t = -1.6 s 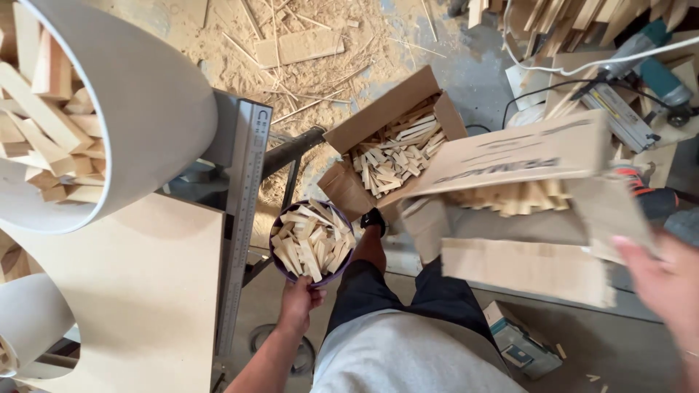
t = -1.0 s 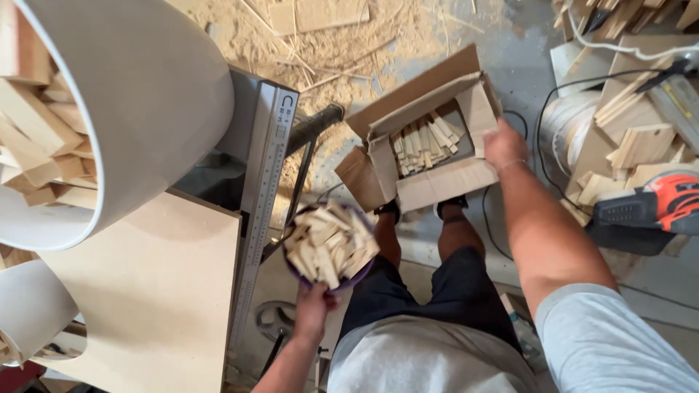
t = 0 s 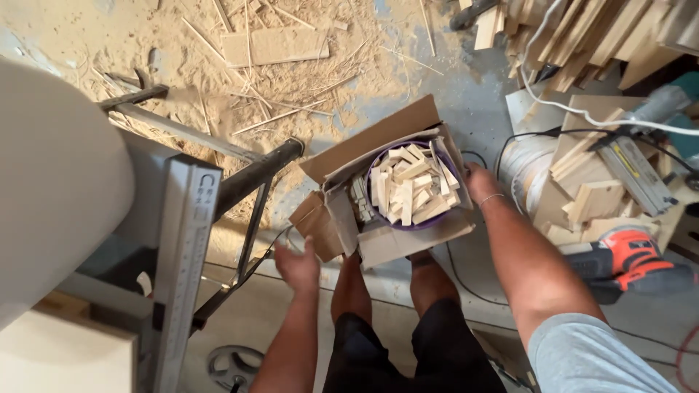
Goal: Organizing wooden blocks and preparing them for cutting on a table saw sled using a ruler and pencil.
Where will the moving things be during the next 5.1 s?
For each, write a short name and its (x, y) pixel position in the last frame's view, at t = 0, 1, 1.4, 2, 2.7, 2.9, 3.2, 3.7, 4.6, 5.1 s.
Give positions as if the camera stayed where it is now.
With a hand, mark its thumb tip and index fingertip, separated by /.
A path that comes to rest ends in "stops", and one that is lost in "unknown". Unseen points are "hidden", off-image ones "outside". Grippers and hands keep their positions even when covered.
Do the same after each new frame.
printed cardboard box of wood strips: (399, 194) (485, 109) (460, 111) stops
brown cardboard box of wood scraps: (355, 175) (450, 101) (431, 128) stops
purple bucket of wood pieces: (413, 184) (513, 108) (496, 107) stops
small flat wood piece: hidden (392, 196) (392, 196) (392, 196) (380, 194) (460, 139) hidden hidden hidden hidden
large white bucket of wood blocks: (55, 186) (55, 186) (55, 186) (55, 186) (55, 186) (55, 186) (55, 186) (55, 186) outside outside
left hand: (314, 237)/(284, 242) (393, 105)/(389, 109) (379, 215)/(371, 226) (356, 318)/(333, 299) (343, 322)/(333, 314) (347, 333)/(335, 328) (333, 390)/(322, 370) outside outside outside
right hand: (460, 172)/(464, 166) (527, 148)/(519, 146) (546, 179)/(532, 180) (412, 232)/(414, 224) (394, 210)/(390, 207) (467, 164)/(472, 161) (505, 179)/(500, 176) (443, 322)/(446, 314) outside outside

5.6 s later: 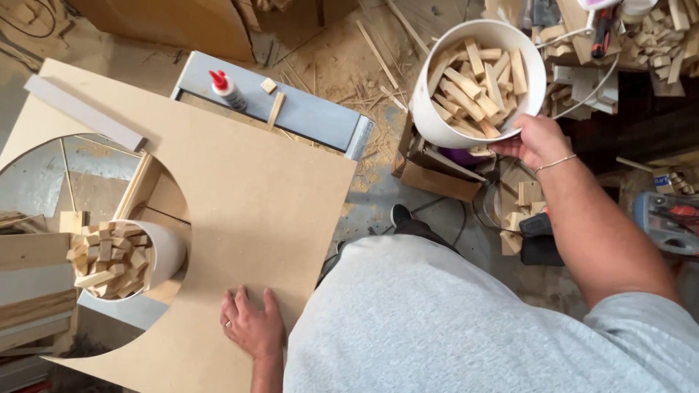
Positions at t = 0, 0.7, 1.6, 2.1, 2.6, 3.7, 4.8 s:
large white bucket of wood blocks: (478, 84) (504, 119) (494, 125) (484, 116) stops
short wooden strip: (275, 109) (275, 109) (275, 109) (275, 109) (273, 114) (491, 119) hidden
left hand: (267, 293)/(242, 288) (329, 238)/(312, 232) (319, 224)/(308, 226) (279, 262)/(281, 261) (237, 312)/(240, 310) (187, 258)/(198, 263) (119, 298)/(122, 294)
right hand: (508, 128)/(501, 119) (521, 145)/(518, 139) (518, 131)/(521, 137) (297, 116)/(281, 95) (278, 109)/(278, 105) (499, 135)/(504, 129) (348, 155)/(349, 156)

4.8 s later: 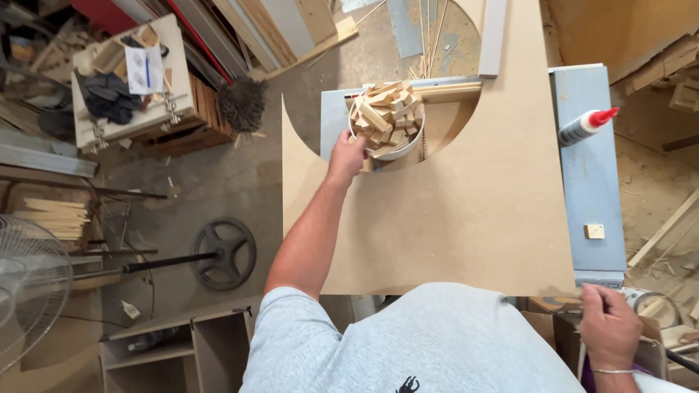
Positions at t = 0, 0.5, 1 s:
right hand: (591, 288)/(587, 287) (558, 290)/(556, 286) (544, 244)/(541, 243)

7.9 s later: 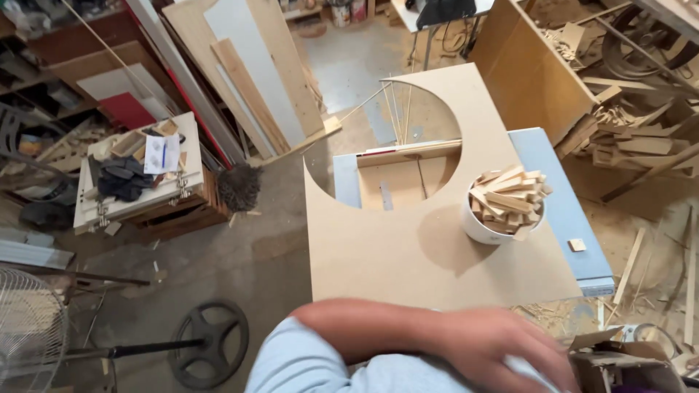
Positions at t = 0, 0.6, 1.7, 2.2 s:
small white bucket of wood blocks: (505, 205) (505, 205) (558, 174) (575, 145)
MDF sheet with round cutout: (437, 246) (414, 243) (436, 228) (442, 228)
left hand: (535, 380)/(560, 381) (317, 261)/(296, 250) (325, 270)/(298, 258) (320, 312)/(290, 306)

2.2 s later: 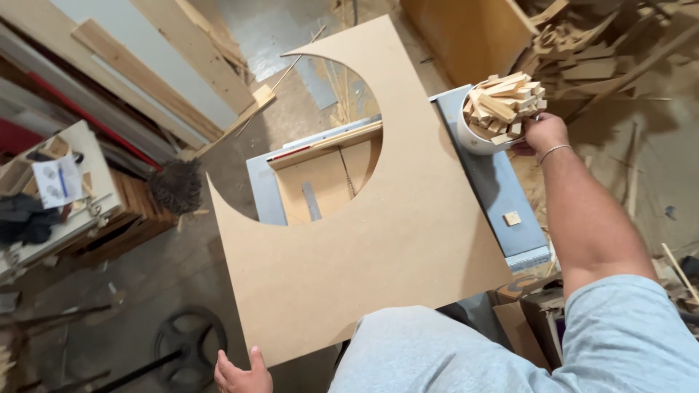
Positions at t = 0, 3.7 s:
small white bucket of wood blocks: (499, 112) (471, 129)
MDF sheet with round cutout: (371, 229) outside
left hand: (254, 349)/(220, 352) (553, 328)/(549, 294)
right hand: (520, 118)/(521, 121) outside

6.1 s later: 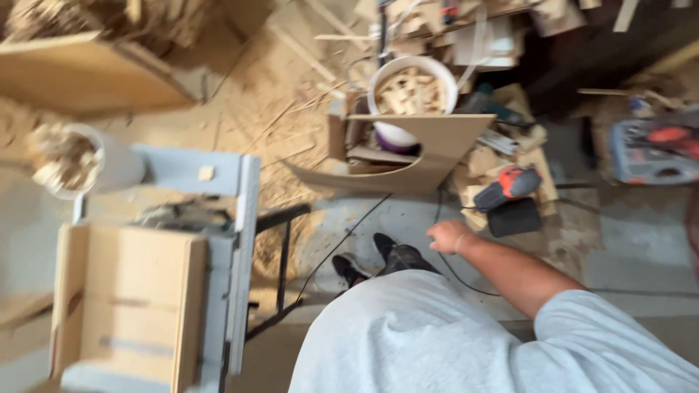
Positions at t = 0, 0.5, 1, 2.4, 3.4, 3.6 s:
wooden crosscut sled: (129, 306) (129, 306) (129, 306) (145, 310) (151, 305) (152, 303)
metal try square ruler: (140, 348) (140, 348) (140, 348) (140, 348) (171, 373) (175, 356)
right hand: (428, 247)/(428, 239) (376, 247)/(368, 232) (244, 293)/(230, 280) (220, 317)/(212, 307) (221, 315)/(216, 306) (223, 315)/(218, 306)

